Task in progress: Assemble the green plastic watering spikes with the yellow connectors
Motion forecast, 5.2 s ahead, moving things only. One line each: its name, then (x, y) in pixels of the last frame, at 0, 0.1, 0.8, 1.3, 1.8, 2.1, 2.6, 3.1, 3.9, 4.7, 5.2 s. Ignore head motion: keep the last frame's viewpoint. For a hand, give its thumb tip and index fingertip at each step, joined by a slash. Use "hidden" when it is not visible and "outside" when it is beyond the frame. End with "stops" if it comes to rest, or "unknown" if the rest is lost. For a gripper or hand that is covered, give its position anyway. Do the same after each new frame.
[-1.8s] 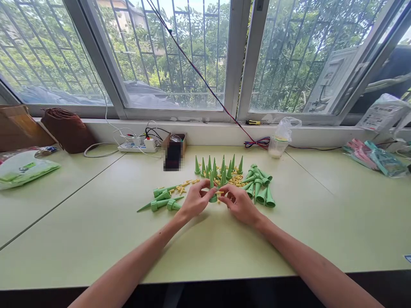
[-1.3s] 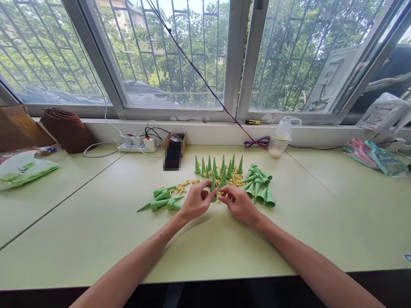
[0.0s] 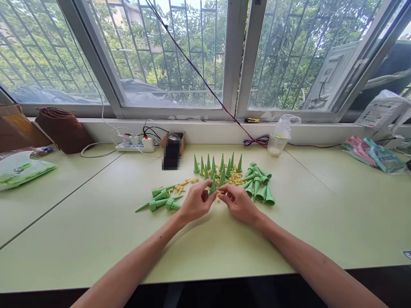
right hand: (220, 195)/(218, 194) (220, 195)/(218, 194) (220, 193)/(219, 196) (222, 192)/(223, 201) (222, 190)/(231, 201) (222, 190)/(224, 199) (221, 190)/(224, 197) (220, 193)/(217, 188) (219, 196)/(217, 192) (219, 194)/(219, 197) (219, 193)/(223, 202)

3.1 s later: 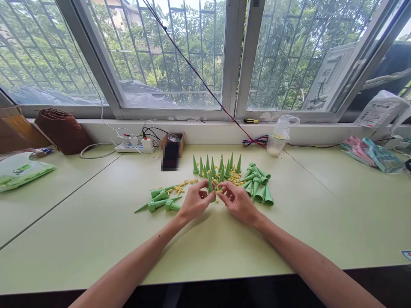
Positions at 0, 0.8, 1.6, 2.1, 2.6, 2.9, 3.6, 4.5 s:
right hand: (219, 194)/(217, 189) (218, 196)/(217, 192) (219, 195)/(218, 198) (219, 194)/(222, 203) stops

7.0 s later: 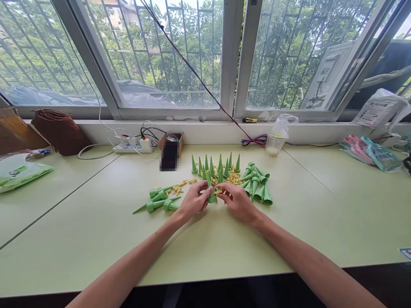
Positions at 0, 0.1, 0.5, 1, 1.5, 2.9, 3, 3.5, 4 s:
right hand: (218, 195)/(214, 189) (218, 195)/(214, 191) (218, 195)/(215, 192) (218, 194)/(214, 192) (219, 194)/(218, 199) (221, 190)/(223, 202) (221, 190)/(223, 202) (217, 196)/(215, 190) (217, 196)/(215, 192)

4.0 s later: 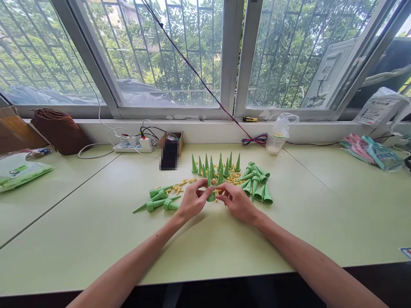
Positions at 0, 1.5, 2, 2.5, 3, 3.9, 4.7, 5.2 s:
right hand: (217, 195)/(215, 191) (218, 196)/(216, 193) (217, 196)/(216, 194) (218, 197)/(216, 194) (217, 196)/(216, 194) (217, 196)/(216, 195) (220, 193)/(225, 203) (220, 191)/(224, 202)

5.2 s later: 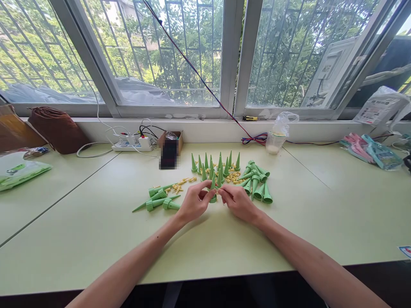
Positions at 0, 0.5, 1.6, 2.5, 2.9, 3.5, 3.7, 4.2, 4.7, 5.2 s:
right hand: (220, 190)/(224, 201) (218, 194)/(213, 186) (219, 194)/(214, 191) (220, 193)/(225, 202) (220, 191)/(225, 201) (219, 192)/(216, 192) (220, 192)/(217, 192) (219, 191)/(220, 193) (216, 193)/(217, 191) (218, 195)/(217, 192)

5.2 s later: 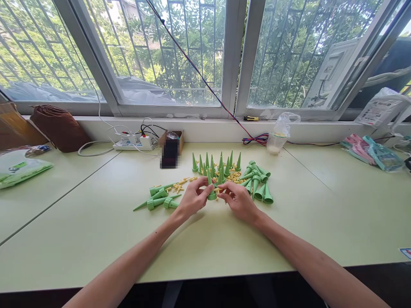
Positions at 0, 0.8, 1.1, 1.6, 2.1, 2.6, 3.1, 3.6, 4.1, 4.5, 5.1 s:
right hand: (219, 194)/(218, 191) (221, 190)/(227, 202) (219, 191)/(217, 189) (219, 195)/(215, 192) (219, 194)/(218, 196) (219, 195)/(219, 199) (221, 193)/(223, 201) (223, 190)/(224, 202) (217, 195)/(216, 189) stops

